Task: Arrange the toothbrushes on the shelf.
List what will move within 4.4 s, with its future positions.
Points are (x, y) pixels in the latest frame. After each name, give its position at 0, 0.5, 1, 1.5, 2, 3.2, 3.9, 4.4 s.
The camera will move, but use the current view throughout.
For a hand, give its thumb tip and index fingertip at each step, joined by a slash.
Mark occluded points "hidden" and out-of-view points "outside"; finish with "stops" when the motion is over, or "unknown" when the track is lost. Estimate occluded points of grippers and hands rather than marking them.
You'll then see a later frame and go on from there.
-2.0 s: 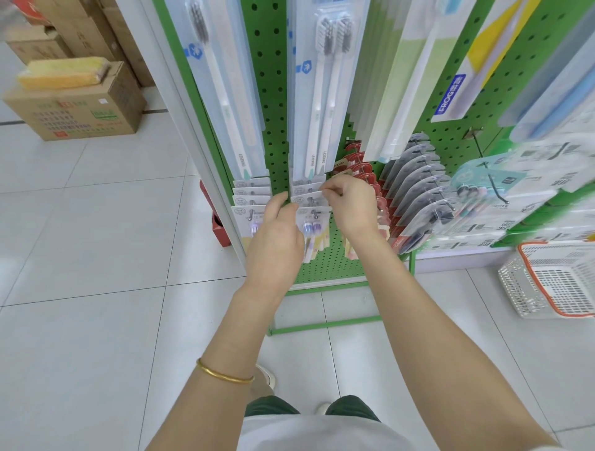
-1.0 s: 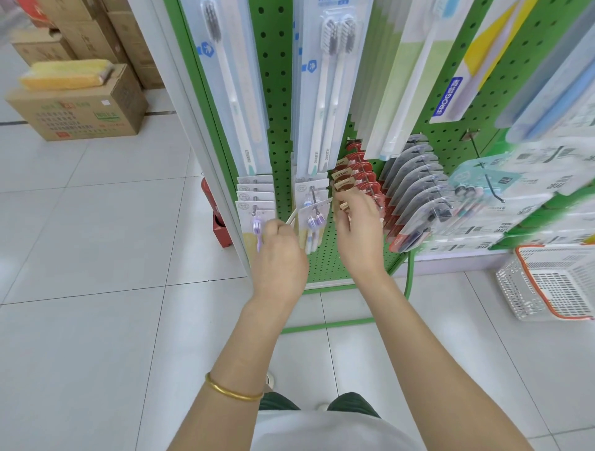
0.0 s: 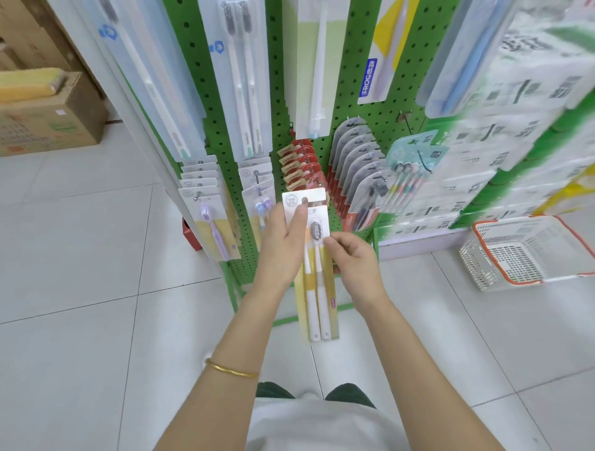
orange and grey toothbrush twin pack: (313, 265) (339, 246) (361, 231) (352, 217) (325, 240) (275, 233) (258, 207) (255, 201)
left hand: (302, 204)/(301, 209) (343, 262)/(334, 232) (347, 295)/(333, 236) (338, 278)/(337, 248) (323, 253)/(330, 271) (245, 208)/(245, 192) (244, 213)/(240, 188) (245, 210)/(242, 187)
right hand: (326, 240)/(322, 252) (352, 217)/(347, 218) (379, 210)/(379, 209) (356, 209)/(358, 210) (334, 226)/(334, 221) (261, 238)/(282, 224) (248, 220)/(274, 222) (287, 190)/(285, 177)

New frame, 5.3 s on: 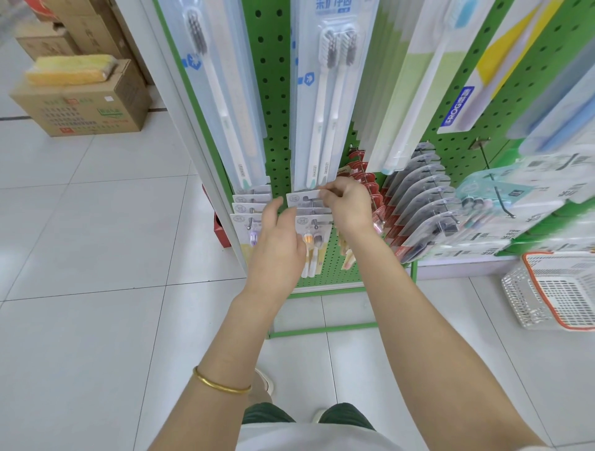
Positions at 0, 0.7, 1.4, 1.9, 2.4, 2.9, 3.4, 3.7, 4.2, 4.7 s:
blue and purple toothbrush twin pack: (306, 199) (302, 208) (286, 251) (340, 309) (380, 299) (399, 283) (407, 271) (400, 284) (381, 293) (365, 310)
left hand: (292, 233)/(297, 206) (289, 236)/(292, 224) (292, 268)/(283, 245) (313, 275)/(328, 240) (390, 260)/(376, 230) (410, 349)/(385, 270) (388, 352)/(380, 285) (385, 333)/(398, 305) (388, 283)/(394, 298) (363, 267)/(362, 257)
right hand: (323, 190)/(317, 188) (328, 193)/(320, 185) (343, 248)/(339, 228) (350, 297)/(341, 290) (395, 284)/(391, 285) (422, 268)/(420, 267) (422, 267)/(428, 269) (415, 269)/(428, 271) (397, 276)/(394, 265) (381, 293)/(376, 290)

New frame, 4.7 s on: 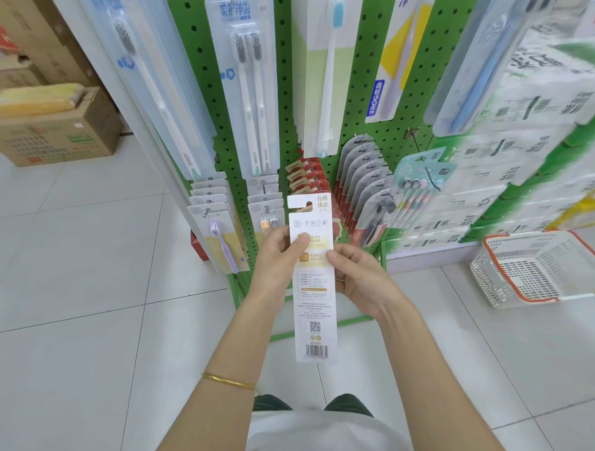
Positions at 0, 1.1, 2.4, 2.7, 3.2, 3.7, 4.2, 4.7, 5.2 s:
blue and purple toothbrush twin pack: (313, 277) (265, 238) (257, 222) (255, 217) (263, 221) stops
blue and purple toothbrush twin pack: hidden hidden hidden (261, 186) (257, 187) (250, 194) (239, 220) (291, 271) (322, 270)
left hand: (306, 237)/(307, 231) (248, 233)/(239, 213) (253, 226)/(249, 208) (249, 220)/(247, 202) (241, 208)/(247, 188) (240, 217)/(243, 204) (242, 242)/(238, 226) (255, 230)/(258, 217) (320, 226)/(309, 194)
right hand: (320, 256)/(319, 257) (255, 254)/(285, 246) (284, 176)/(281, 175) (276, 174)/(271, 174) (265, 180)/(258, 174) (274, 180)/(266, 179) (300, 208)/(295, 188) (293, 250)/(286, 257) (328, 236)/(323, 238)

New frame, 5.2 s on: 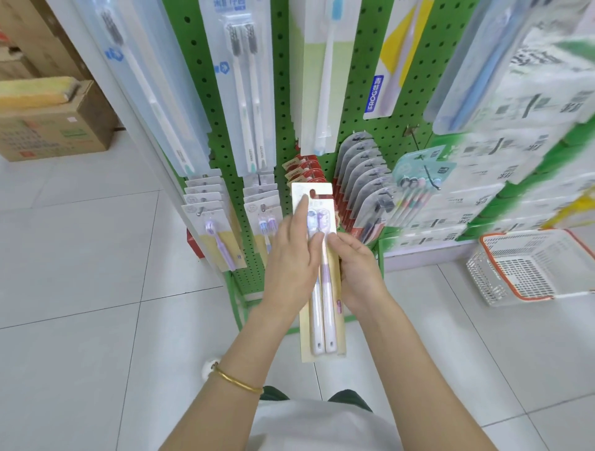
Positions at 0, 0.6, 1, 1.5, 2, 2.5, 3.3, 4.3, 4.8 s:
blue and purple toothbrush twin pack: (319, 272) (359, 240) (362, 236) (333, 244) (302, 276) (290, 290) (272, 244) (269, 233) (269, 235)
left hand: (317, 226)/(306, 194) (354, 294)/(341, 238) (343, 307)/(336, 237) (331, 271)/(338, 277) (289, 218)/(292, 216) (275, 226)/(275, 221) (250, 230)/(247, 209) (252, 219)/(251, 193) (242, 215)/(246, 194)
right hand: (325, 236)/(320, 238) (372, 218)/(366, 217) (376, 214)/(365, 213) (345, 233)/(345, 224) (307, 265)/(310, 256) (283, 270)/(265, 263) (255, 240)/(277, 236) (292, 195)/(290, 181) (282, 167)/(269, 166)

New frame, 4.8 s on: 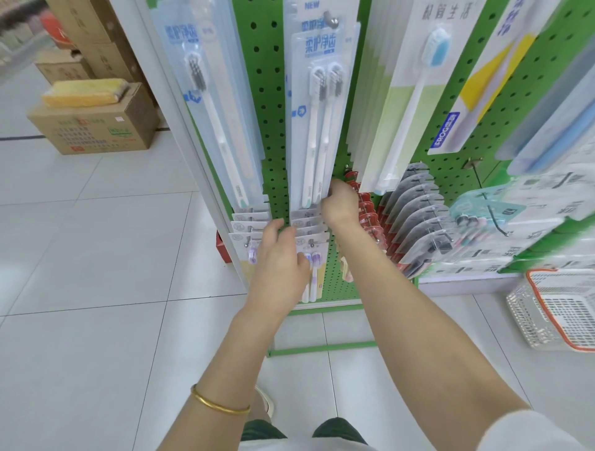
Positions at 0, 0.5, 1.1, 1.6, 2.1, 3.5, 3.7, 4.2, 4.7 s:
blue and purple toothbrush twin pack: hidden hidden (290, 207) (280, 227) (296, 303) (409, 290) (402, 281) (365, 315) (344, 335)
left hand: (293, 251)/(297, 227) (284, 238)/(293, 209) (280, 236)/(281, 221) (290, 259)/(281, 240) (273, 272)/(278, 258) (389, 377)/(374, 299) (372, 354)/(372, 295) (362, 287)/(364, 284) (333, 269)/(341, 261)
right hand: (333, 198)/(320, 195) (320, 202)/(317, 200) (313, 197)/(308, 199) (338, 224)/(337, 204) (342, 282)/(340, 267) (420, 266)/(414, 266) (421, 261)/(397, 258) (373, 294)/(368, 291) (348, 321)/(322, 305)

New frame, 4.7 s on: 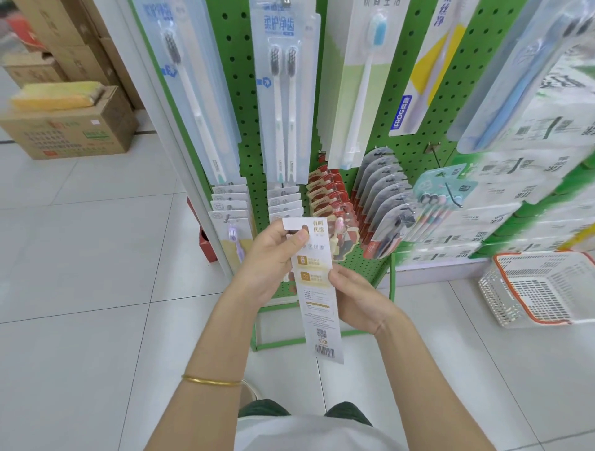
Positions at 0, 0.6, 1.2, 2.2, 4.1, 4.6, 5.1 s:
blue and purple toothbrush twin pack: (315, 288) (306, 266) (293, 250) (290, 243) stops
white and yellow toothbrush pack: hidden hidden hidden hidden (266, 169) (256, 182) (261, 210)
left hand: (304, 233)/(312, 227) (269, 233)/(272, 220) (264, 230)/(271, 220) (262, 210)/(269, 189) (249, 190)/(259, 181) (252, 219)/(258, 204) (257, 241)/(263, 224)
right hand: (318, 275)/(298, 272) (285, 264)/(306, 245) (268, 251)/(298, 246) (313, 203)/(311, 188) (288, 177)/(287, 181) (294, 189)/(290, 178) (307, 219)/(313, 203)

